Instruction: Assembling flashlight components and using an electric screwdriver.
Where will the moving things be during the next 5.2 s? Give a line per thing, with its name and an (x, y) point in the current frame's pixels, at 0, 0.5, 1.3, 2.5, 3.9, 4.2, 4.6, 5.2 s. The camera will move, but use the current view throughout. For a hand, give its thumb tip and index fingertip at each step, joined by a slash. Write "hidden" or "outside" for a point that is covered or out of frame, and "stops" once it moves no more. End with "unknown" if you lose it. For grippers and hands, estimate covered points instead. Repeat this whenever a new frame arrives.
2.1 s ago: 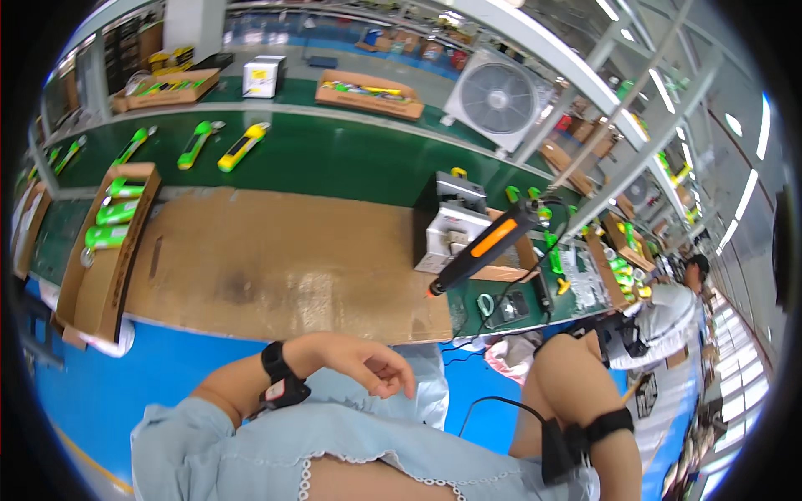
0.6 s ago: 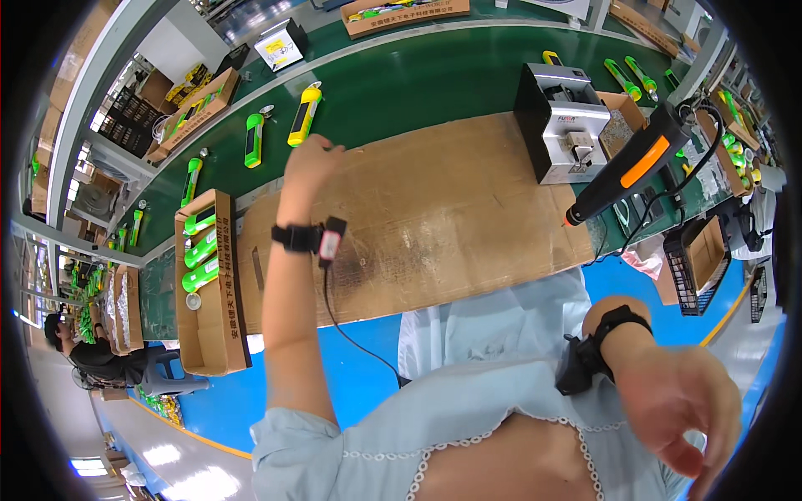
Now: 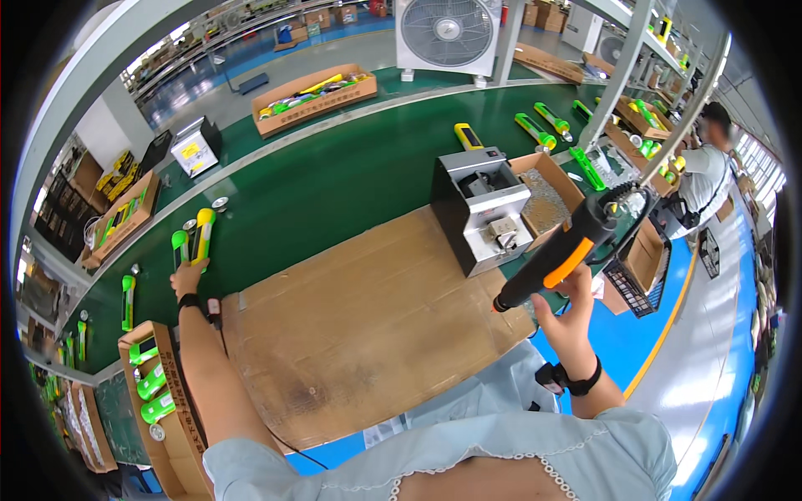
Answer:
yellow flashlight with solar panel and green underside: (202, 237) (300, 282) (455, 364) (441, 362) (436, 365) stops
green flashlight with solar panel and yellow underside: (180, 250) (257, 275) (339, 316) stops
black and orange electric screwdriver: (559, 256) (568, 253) (605, 249) (573, 291) (569, 194) (559, 209) (566, 267) (548, 264)
left hand: (207, 264)/(190, 263) (283, 309)/(259, 297) (438, 359)/(443, 331) (439, 350)/(434, 324) stops
right hand: (534, 297)/(559, 263) (536, 283)/(549, 219) (584, 243)/(590, 221) (572, 285)/(568, 255) (560, 168)/(571, 163) (552, 184)/(553, 188) (565, 254)/(563, 233) (543, 250)/(541, 230)

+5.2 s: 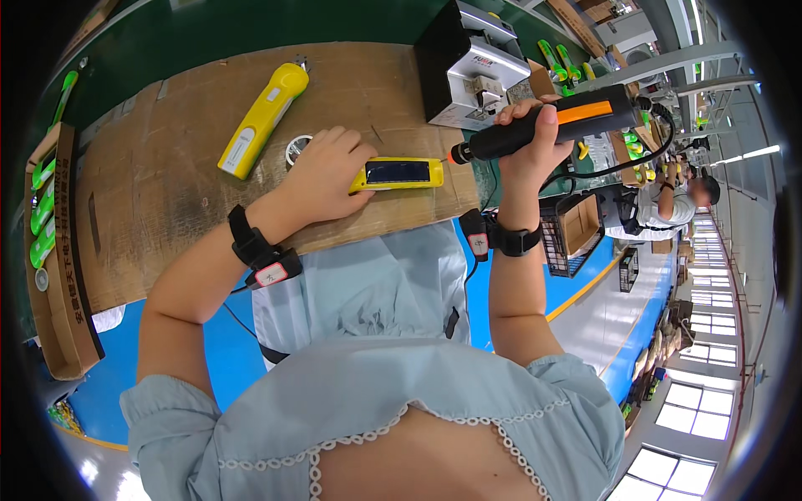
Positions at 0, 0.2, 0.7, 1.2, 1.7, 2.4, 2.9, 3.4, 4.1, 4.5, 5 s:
yellow flashlight with solar panel and green underside: (381, 174) (382, 174) (380, 173) (381, 167) (380, 165) (375, 165) (372, 167) (370, 168) (378, 150) (379, 149) (380, 163)
black and orange electric screwdriver: (546, 125) (523, 110) (527, 116) (578, 82) (532, 129) (496, 132) (487, 133) (472, 117) (592, 94) (565, 87) (584, 108)
left hand: (367, 191)/(373, 159) (367, 192)/(372, 160) (366, 192)/(371, 159) (365, 184)/(375, 147) (368, 180)/(376, 131) (372, 179)/(377, 130) (373, 179)/(376, 135) (372, 179)/(374, 137) (364, 154)/(355, 137) (348, 136)/(350, 132) (364, 183)/(362, 150)
right hand: (548, 108)/(544, 97) (513, 95)/(514, 88) (517, 103)/(520, 92) (580, 54)/(583, 61) (552, 109)/(535, 88) (514, 115)/(500, 89) (469, 119)/(479, 93) (439, 103)/(452, 89) (602, 66)/(602, 74) (567, 53)/(565, 64) (582, 79)/(577, 84)

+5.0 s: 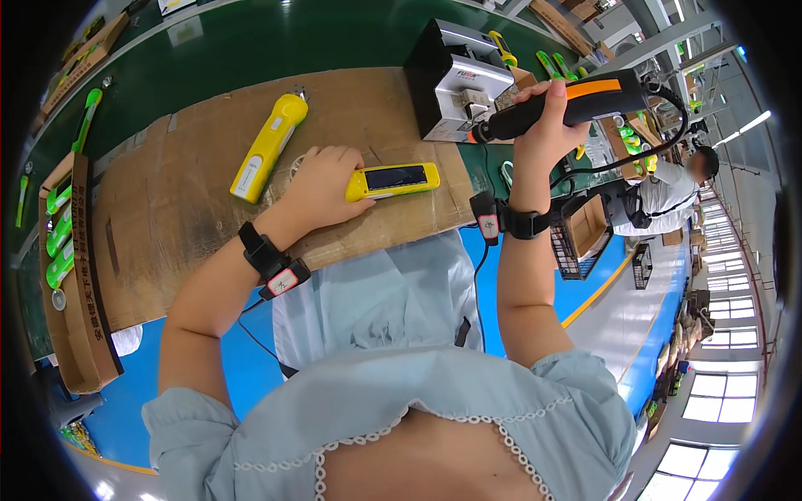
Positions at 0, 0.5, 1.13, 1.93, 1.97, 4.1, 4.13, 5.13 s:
yellow flashlight with solar panel and green underside: (380, 182) (386, 188) (377, 189) (375, 190) (376, 191) (418, 213) (416, 213) (420, 224)
black and orange electric screwdriver: (561, 106) (547, 75) (485, 115) (428, 96) (428, 96) (577, 128) stops
left hand: (366, 201)/(362, 171) (369, 208)/(363, 178) (374, 203)/(363, 176) (378, 208)/(365, 179) (378, 208)/(364, 179) (386, 220)/(394, 192) (386, 220)/(394, 191) (368, 184)/(386, 211)
right hand: (555, 79)/(553, 84) (537, 50)/(536, 56) (473, 107)/(479, 83) (407, 93)/(410, 80) (404, 93)/(408, 81) (420, 227)/(432, 196) (420, 227)/(432, 196) (399, 250)/(420, 195)

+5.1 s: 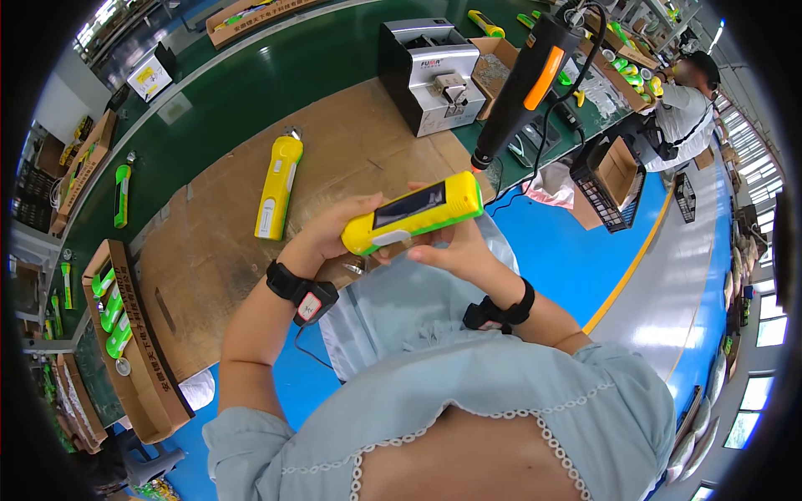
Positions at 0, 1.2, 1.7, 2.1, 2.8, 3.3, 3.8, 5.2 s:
yellow flashlight with solar panel and green underside: (411, 214) (418, 190) (381, 136) (364, 42) (360, 35) stops
green flashlight with solar panel and yellow underside: (278, 188) (278, 188) (278, 188) (278, 188) (278, 188) (370, 211) (396, 222) (362, 185)
black and orange electric screwdriver: (526, 88) (526, 88) (526, 88) (526, 88) (526, 88) (530, 68) (549, 27) (476, 70)
left hand: (373, 192)/(399, 211) (366, 203)/(398, 212) (341, 153)/(353, 163) (340, 66)/(338, 75) (298, 116)/(293, 105) (338, 220)/(342, 197) (375, 240)/(371, 204) (353, 208)/(343, 180)
right hand: (413, 243)/(421, 188) (380, 193)/(391, 200) (449, 194)/(454, 197) (440, 179)/(446, 181) (467, 173)/(466, 167) (466, 98)/(489, 65) (503, 28)/(512, 26) (440, 85)/(452, 66)

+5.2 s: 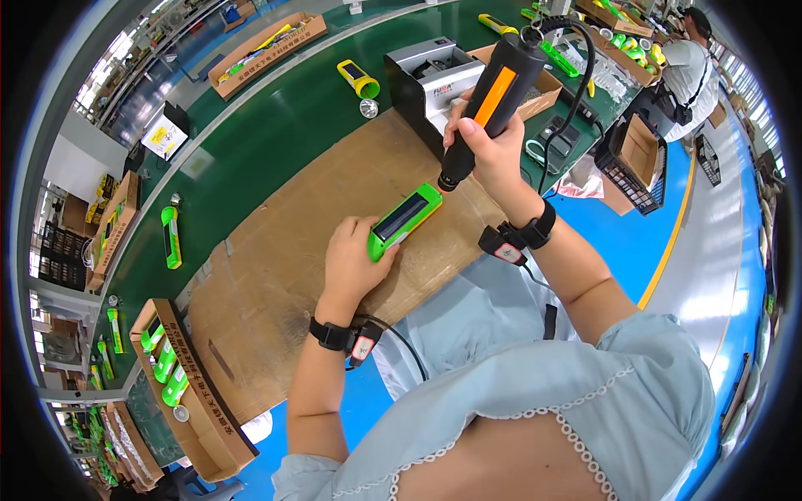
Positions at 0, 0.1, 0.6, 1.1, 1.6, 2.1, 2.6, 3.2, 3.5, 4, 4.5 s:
green flashlight with solar panel and yellow underside: (399, 225) (399, 225) (398, 224) (399, 224) (409, 227) (417, 229) (409, 229) (380, 214) (385, 214) (419, 241) (419, 244)
black and orange electric screwdriver: (490, 110) (488, 109) (489, 104) (469, 118) (485, 97) (532, 124) (501, 122) (525, 33) (493, 43) (527, 53) (502, 59)
left hand: (393, 247)/(379, 222) (393, 248)/(380, 222) (392, 248)/(379, 222) (391, 249)/(378, 224) (393, 247)/(384, 219) (396, 255)/(392, 224) (400, 254)/(387, 228) (370, 233)/(371, 220) (372, 233)/(372, 218) (412, 261)/(401, 231) (409, 263)/(394, 239)
right hand: (456, 122)/(463, 96) (454, 121)/(460, 95) (452, 124)/(463, 96) (431, 146)/(444, 124) (423, 128)/(434, 95) (452, 170)/(464, 120) (448, 145)/(470, 113) (497, 20)/(515, 26) (468, 29)/(480, 31) (495, 42)/(511, 44) (477, 46)/(489, 49)

